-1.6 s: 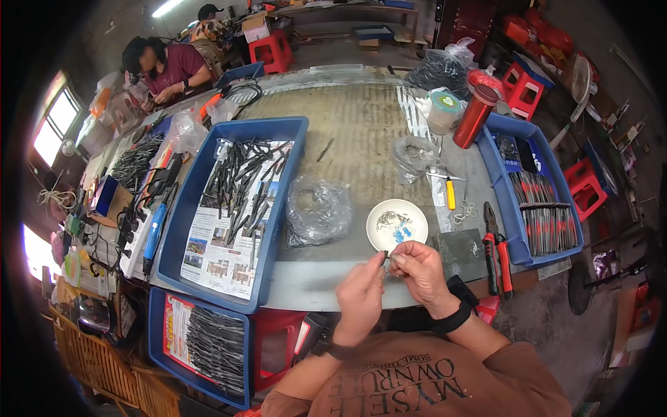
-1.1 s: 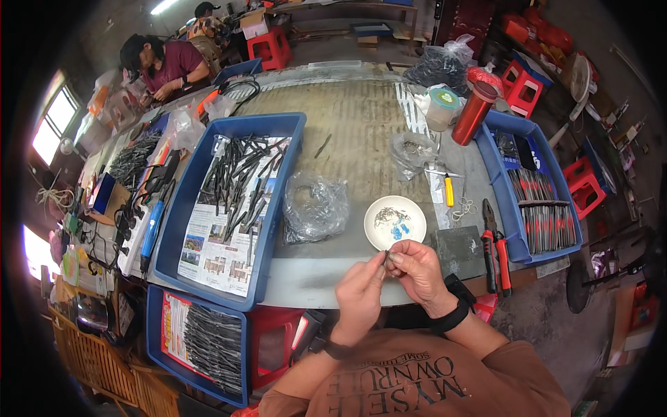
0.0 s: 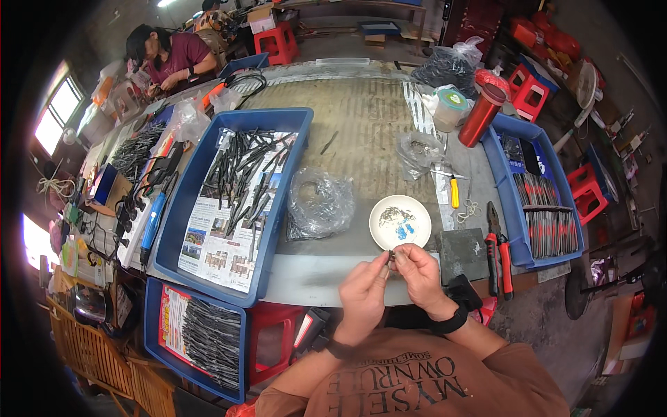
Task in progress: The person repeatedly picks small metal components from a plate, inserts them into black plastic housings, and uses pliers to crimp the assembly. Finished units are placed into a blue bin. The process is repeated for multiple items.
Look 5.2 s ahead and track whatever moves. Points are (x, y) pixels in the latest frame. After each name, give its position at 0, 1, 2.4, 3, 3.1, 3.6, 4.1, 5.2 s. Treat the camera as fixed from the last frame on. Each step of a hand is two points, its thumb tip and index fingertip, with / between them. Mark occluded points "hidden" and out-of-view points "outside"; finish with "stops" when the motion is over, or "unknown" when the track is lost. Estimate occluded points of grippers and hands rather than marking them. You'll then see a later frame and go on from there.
black plastic housing strip: (390, 259) (391, 262) (360, 260) (363, 261) (363, 261) (364, 260) (365, 259) (351, 254)
left hand: (387, 270)/(386, 254) (389, 273)/(391, 256) (358, 271)/(358, 256) (360, 273)/(362, 258) (360, 273)/(362, 258) (361, 272)/(363, 256) (362, 272)/(364, 257) (354, 267)/(350, 249)
right hand: (397, 255)/(389, 255) (399, 248)/(395, 248) (330, 193)/(326, 192) (324, 188)/(323, 188) (325, 191)/(324, 190) (325, 195)/(323, 192) (325, 198)/(324, 194) (366, 237)/(365, 240)

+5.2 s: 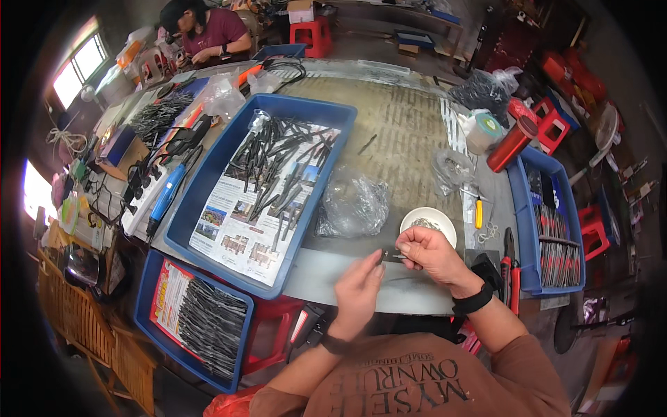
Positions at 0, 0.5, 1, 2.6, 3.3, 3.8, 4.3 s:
black plastic housing strip: (380, 259) (391, 264) (403, 274) (417, 292) (417, 288) stops
small metal insert: (399, 256) (404, 275) (426, 270) (426, 287) (425, 284) stops
left hand: (381, 271)/(380, 253) (393, 275)/(390, 257) (400, 283)/(400, 267) (408, 296)/(413, 288) (410, 293)/(413, 285) stops
right hand: (400, 244)/(397, 247) (410, 267)/(402, 266) (433, 267)/(430, 269) (433, 285)/(435, 284) (432, 279)/(431, 275) (436, 277)/(432, 270) (433, 278)/(429, 277)

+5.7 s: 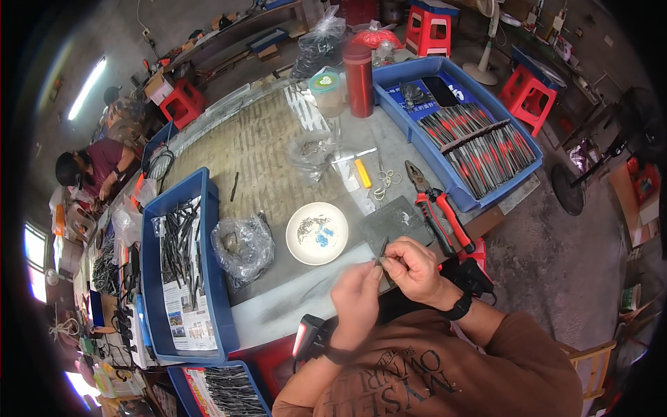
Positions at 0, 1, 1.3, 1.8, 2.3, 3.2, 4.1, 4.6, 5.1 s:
black plastic housing strip: (380, 253) (379, 233) (391, 218) (396, 214) (396, 214) (398, 215) (376, 229) (378, 250) (367, 267)
left hand: (375, 268)/(375, 265) (377, 246)/(377, 240) (388, 232)/(388, 223) (392, 222)/(391, 214) (393, 222)/(391, 212) (395, 224)/(394, 215) (379, 243)/(382, 234) (381, 264)/(382, 256) (364, 275)/(358, 268)
right hand: (385, 258)/(390, 256) (443, 236)/(449, 212) (444, 247)/(448, 217) (465, 253)/(459, 205) (463, 258)/(452, 199) (471, 251)/(460, 197) (444, 230)/(446, 206) (383, 256)/(385, 249) (373, 262)/(375, 260)

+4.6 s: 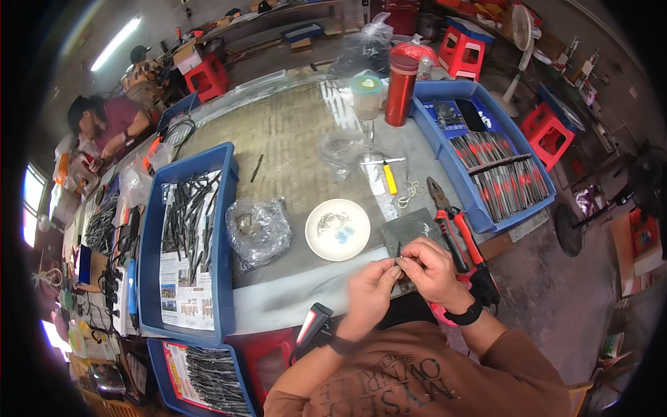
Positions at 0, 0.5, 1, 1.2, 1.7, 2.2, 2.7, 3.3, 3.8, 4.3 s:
black plastic housing strip: (398, 255) (386, 269) (212, 342) hidden hidden hidden hidden hidden hidden hidden
black plastic housing strip: hidden hidden hidden hidden hidden hidden hidden hidden (330, 297) (341, 284)
left hand: (398, 269)/(400, 262) (382, 277)/(378, 269) (229, 344)/(226, 339) (189, 373)/(191, 371) (213, 398)/(217, 402) (196, 393)/(198, 394) (201, 291)/(201, 288) (203, 282)/(205, 280) (319, 315)/(319, 310) (339, 293)/(342, 288)
right hand: (403, 261)/(406, 255) (393, 265)/(395, 264) (377, 260)/(375, 260) (373, 258)/(371, 260) (367, 260)/(369, 264) (365, 265)/(365, 267) (374, 277)/(376, 279) (384, 279)/(386, 281) (357, 297)/(352, 283) (358, 254)/(354, 247)

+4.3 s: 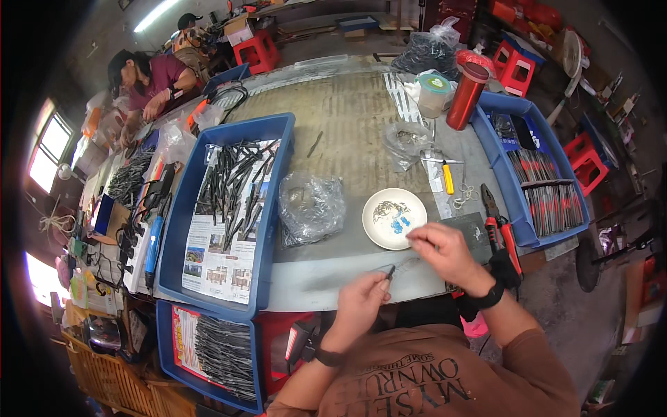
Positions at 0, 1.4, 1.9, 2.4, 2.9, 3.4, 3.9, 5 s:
black plastic housing strip: (389, 274) (380, 257) (385, 258) (389, 261) stops
left hand: (386, 283)/(389, 278) (379, 269)/(380, 261) (386, 265)/(387, 257) (388, 270)/(388, 262) (389, 272)/(389, 263) (389, 272)/(390, 265) stops
right hand: (414, 246)/(411, 239) (399, 223)/(401, 222) (399, 256)/(399, 258) (398, 258)/(396, 258) (398, 259)/(401, 258) (398, 257)/(398, 260) (403, 252)/(402, 255) (405, 251)/(409, 250)

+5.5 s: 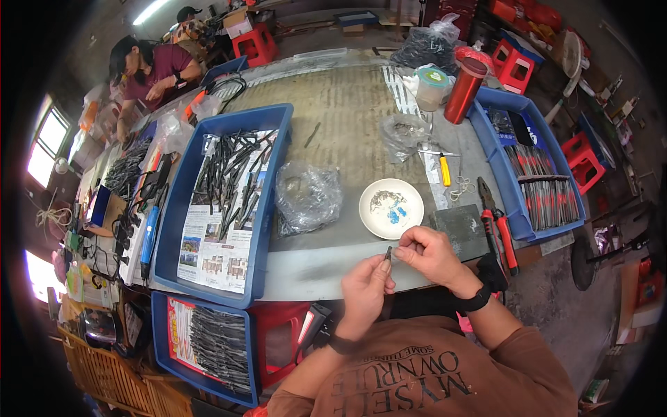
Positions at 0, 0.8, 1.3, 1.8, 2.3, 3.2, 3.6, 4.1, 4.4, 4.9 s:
black plastic housing strip: (388, 254) (386, 254) (387, 254) (385, 254) (378, 253) (354, 251) (351, 250) (364, 256) (376, 257) (384, 262)
small metal insert: hidden hidden hidden hidden hidden hidden (314, 184) (367, 230) (384, 246) (391, 251)
left hand: (387, 262)/(390, 257) (386, 263)/(389, 255) (386, 263)/(389, 255) (385, 264)/(388, 256) (377, 262)/(380, 254) (354, 261)/(358, 253) (352, 259)/(356, 252) (362, 264)/(366, 256) (374, 268)/(378, 259) (380, 272)/(384, 263)
right hand: (397, 250)/(404, 245) (395, 255)/(400, 251) (395, 253)/(401, 248) (395, 254)/(401, 250) (388, 248)/(393, 244) (315, 189)/(311, 187) (312, 176)/(309, 177) (370, 226)/(367, 224) (388, 238)/(384, 235) (395, 244)/(391, 241)

